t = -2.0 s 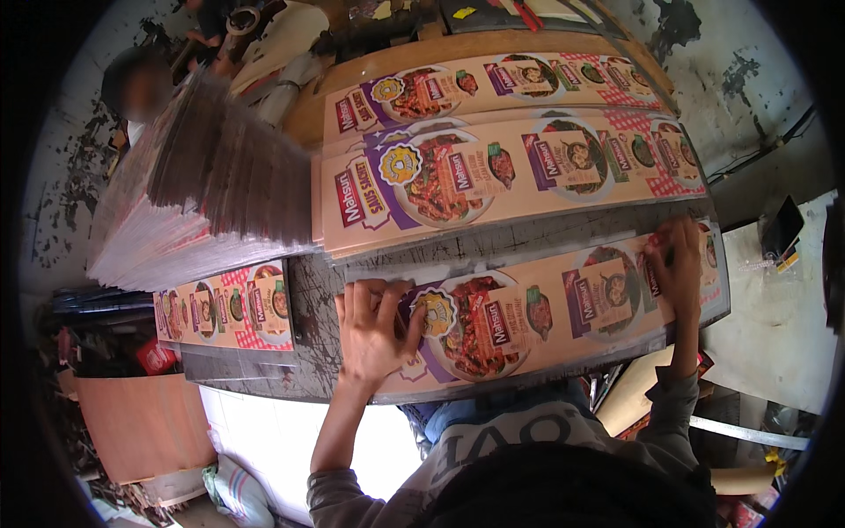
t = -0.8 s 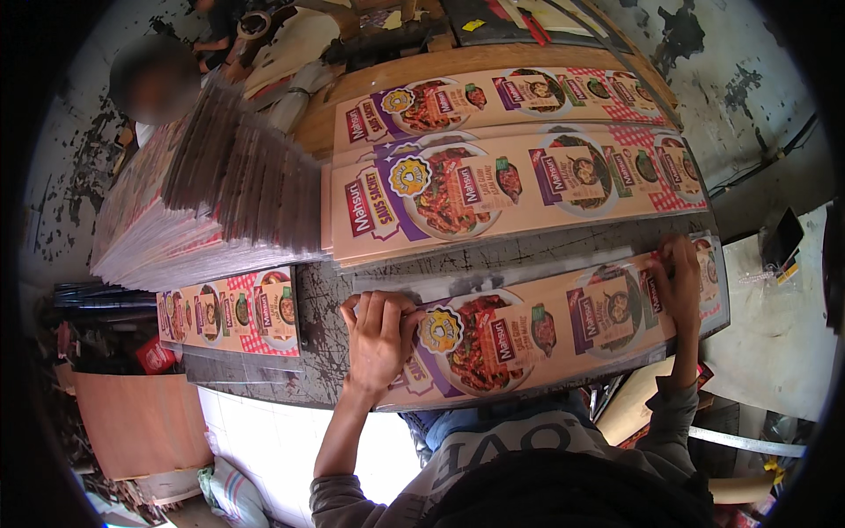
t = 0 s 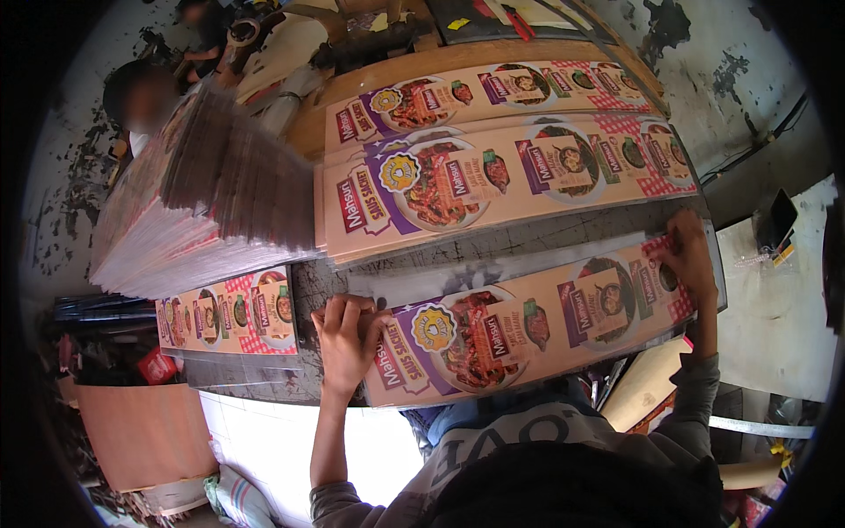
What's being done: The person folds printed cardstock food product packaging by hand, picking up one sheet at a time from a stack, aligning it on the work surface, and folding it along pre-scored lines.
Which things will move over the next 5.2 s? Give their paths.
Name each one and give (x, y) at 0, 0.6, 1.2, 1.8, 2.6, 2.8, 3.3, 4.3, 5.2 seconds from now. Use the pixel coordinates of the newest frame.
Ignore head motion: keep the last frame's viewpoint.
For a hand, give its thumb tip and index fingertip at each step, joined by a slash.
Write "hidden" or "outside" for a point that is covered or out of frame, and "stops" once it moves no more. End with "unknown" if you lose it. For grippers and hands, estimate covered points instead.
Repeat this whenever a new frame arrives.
printed Mahsuri cardstock sheet: (541, 323) (542, 326) (540, 329) (540, 327) (545, 318) (543, 321) (542, 316) (571, 298) (498, 171)
left hand: (384, 319)/(369, 313) (379, 313)/(368, 315) (359, 325)/(346, 321) (361, 327)/(345, 316) (331, 386)/(342, 328) (330, 393)/(337, 331) (355, 384)/(335, 324) (355, 361)/(333, 330) (379, 259)/(380, 207)
right hand: (651, 254)/(675, 232) (654, 243)/(683, 235) (652, 245)/(681, 237) (653, 241)/(681, 236) (572, 330)/(576, 311) (462, 459)/(433, 442) (485, 426)/(489, 378) (714, 317)/(697, 276) (562, 148)/(557, 124)

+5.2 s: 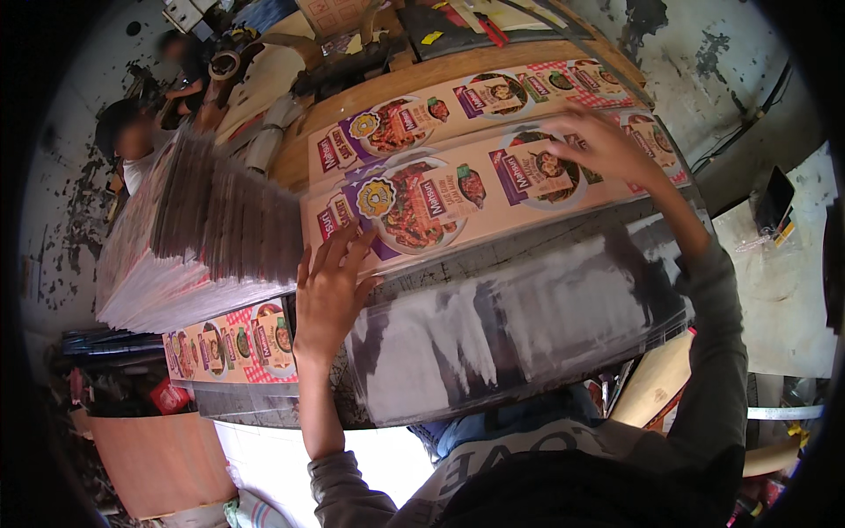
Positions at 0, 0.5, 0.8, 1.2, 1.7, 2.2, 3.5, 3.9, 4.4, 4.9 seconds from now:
printed Mahsuri cardstock sheet: (449, 106) (448, 97) (450, 85) (448, 68) (560, 229) (399, 343) (537, 272) (538, 261) stops
clear plastic sleeve: (528, 321) (528, 321) (528, 321) (528, 321) (528, 321) (528, 321) (541, 356) (535, 357) (532, 359) (532, 363)
left hand: (374, 282)/(370, 231) (402, 289)/(369, 224) (402, 288)/(371, 223) (404, 276)/(370, 216) (411, 350)/(380, 311) (383, 351)/(382, 335) (370, 340)/(355, 341) (344, 340)/(327, 320) (340, 344)/(324, 335) (334, 344)/(322, 349)
right hand: (551, 153)/(544, 129) (470, 105)/(481, 53) (477, 87)/(493, 33) (569, 39)/(566, 13) (653, 178)/(657, 155) (479, 273)/(469, 263) (587, 228)/(597, 209) (587, 221)/(592, 203) (574, 230)/(584, 204) (572, 231)/(582, 202)

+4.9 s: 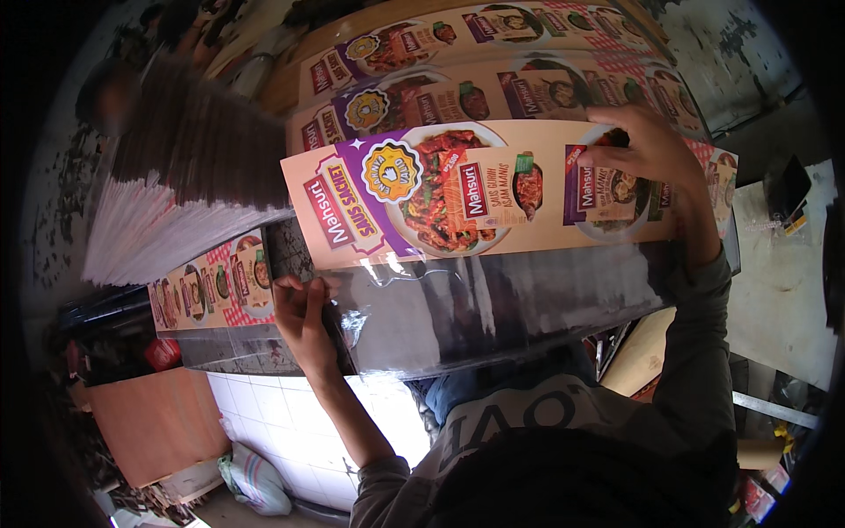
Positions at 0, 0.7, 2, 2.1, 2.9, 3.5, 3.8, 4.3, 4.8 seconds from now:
printed Mahsuri cardstock sheet: (540, 185) (540, 187) (538, 201) (538, 200) (534, 211) (540, 234) (543, 250) (540, 262) (543, 264)
clear plastic sleeve: (531, 306) (527, 305) (544, 297) (544, 297) (544, 297) (544, 297) (544, 297) (544, 297) (542, 279)
left hand: (314, 281)/(302, 287) (320, 280)/(312, 286) (415, 289)/(369, 238) (431, 292)/(389, 229) (416, 260)/(373, 194) (397, 248)/(354, 216) (384, 241)/(363, 236) (392, 271)/(368, 252) (402, 276)/(378, 261)
right hand: (579, 164)/(591, 136) (570, 157)/(602, 132) (651, 219)/(675, 151) (646, 221)/(670, 149) (640, 211)/(662, 140) (640, 209)/(671, 149) (640, 211)/(665, 161) (641, 210)/(664, 177) (633, 214)/(654, 172)

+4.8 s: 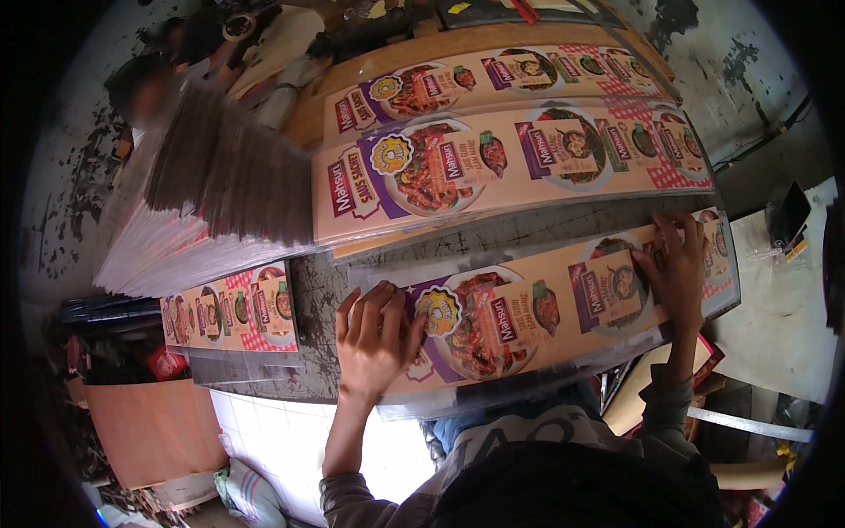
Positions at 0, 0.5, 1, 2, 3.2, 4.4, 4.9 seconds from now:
printed Mahsuri cardstock sheet: (552, 306) (549, 303) (551, 299) (553, 304) (556, 321) (552, 334) (552, 314)
clear plastic sleeve: (552, 323) (548, 310) (549, 305) (551, 316) (555, 324) (552, 333) (552, 314)
left hand: (420, 315)/(398, 300) (415, 311)/(385, 309) (404, 311)/(386, 303) (400, 303)/(385, 299) (397, 301)/(380, 301) (354, 337)/(343, 336) (313, 377)/(350, 329)
right hand: (637, 256)/(658, 215) (635, 246)/(657, 215) (643, 246)/(661, 234) stops

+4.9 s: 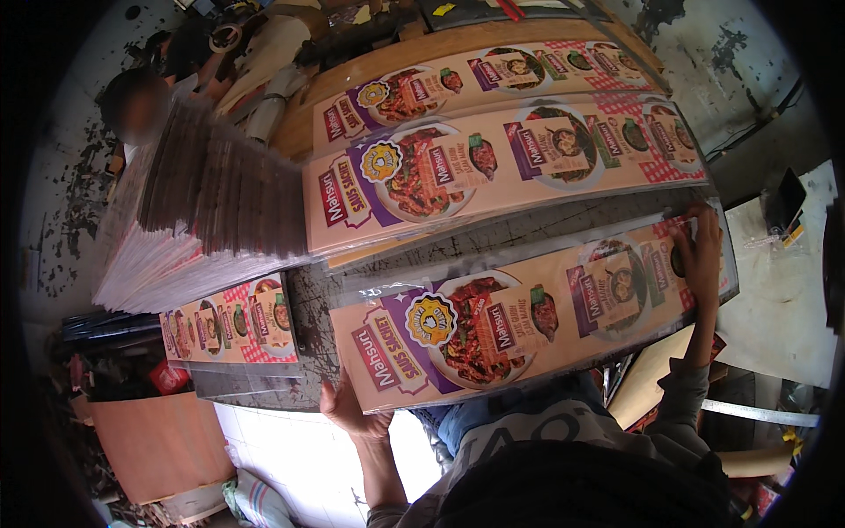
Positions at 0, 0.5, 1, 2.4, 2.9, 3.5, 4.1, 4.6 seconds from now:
printed Mahsuri cardstock sheet: (549, 313) (547, 314) (550, 308) (621, 247) (574, 198) (485, 154) (514, 145) (508, 143)
clear plastic sleeve: (549, 313) (547, 314) (550, 308) (621, 247) (574, 198) (485, 154) (514, 145) (508, 143)
left hand: (316, 385)/(349, 336) (323, 395)/(354, 340) (329, 384)/(357, 345) (370, 372)/(375, 324) (378, 367)/(375, 329) (401, 381)/(398, 325) outside outside
right hand: (677, 228)/(690, 213) (573, 327)/(582, 293) (471, 445)/(443, 414) (678, 285)/(655, 258) (608, 255)/(593, 225) (565, 217)/(559, 157) (551, 194)/(554, 133) (544, 186)/(541, 127)

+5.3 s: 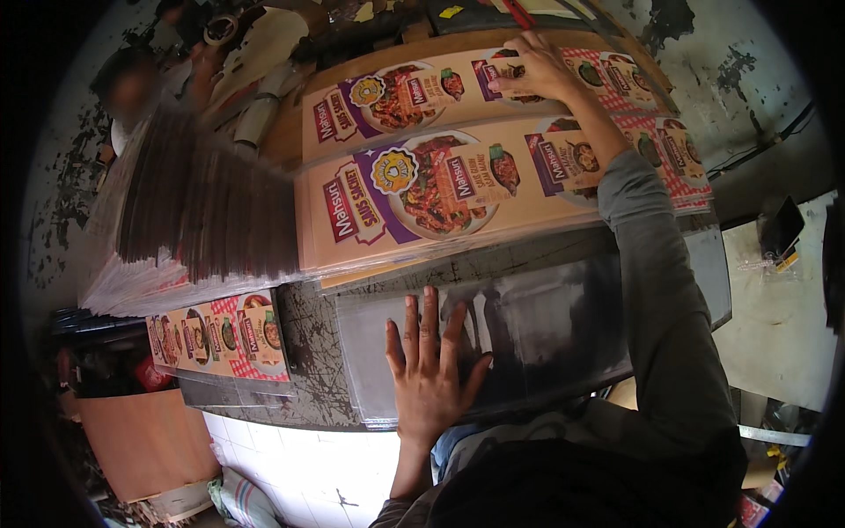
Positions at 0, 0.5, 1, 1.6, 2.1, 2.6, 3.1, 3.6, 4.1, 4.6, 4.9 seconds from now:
printed Mahsuri cardstock sheet: (465, 82) (491, 52) (568, 153) (545, 212) (529, 250) (532, 255) (532, 246) stops
left hand: (485, 357)/(456, 306) (480, 347)/(451, 305) (466, 332)/(453, 285) (455, 308)/(457, 297) (454, 311)/(457, 305) (458, 314)/(456, 305) (469, 320)/(472, 294) (469, 320)/(469, 296) unknown
right hand: (491, 87)/(507, 39) (534, 47)/(551, 16) (638, 144)/(647, 107) (604, 192)/(624, 172) (588, 234)/(580, 217) (584, 254)/(550, 225) (588, 244)/(555, 214) (588, 242)/(558, 213) (588, 234)/(555, 206) stops

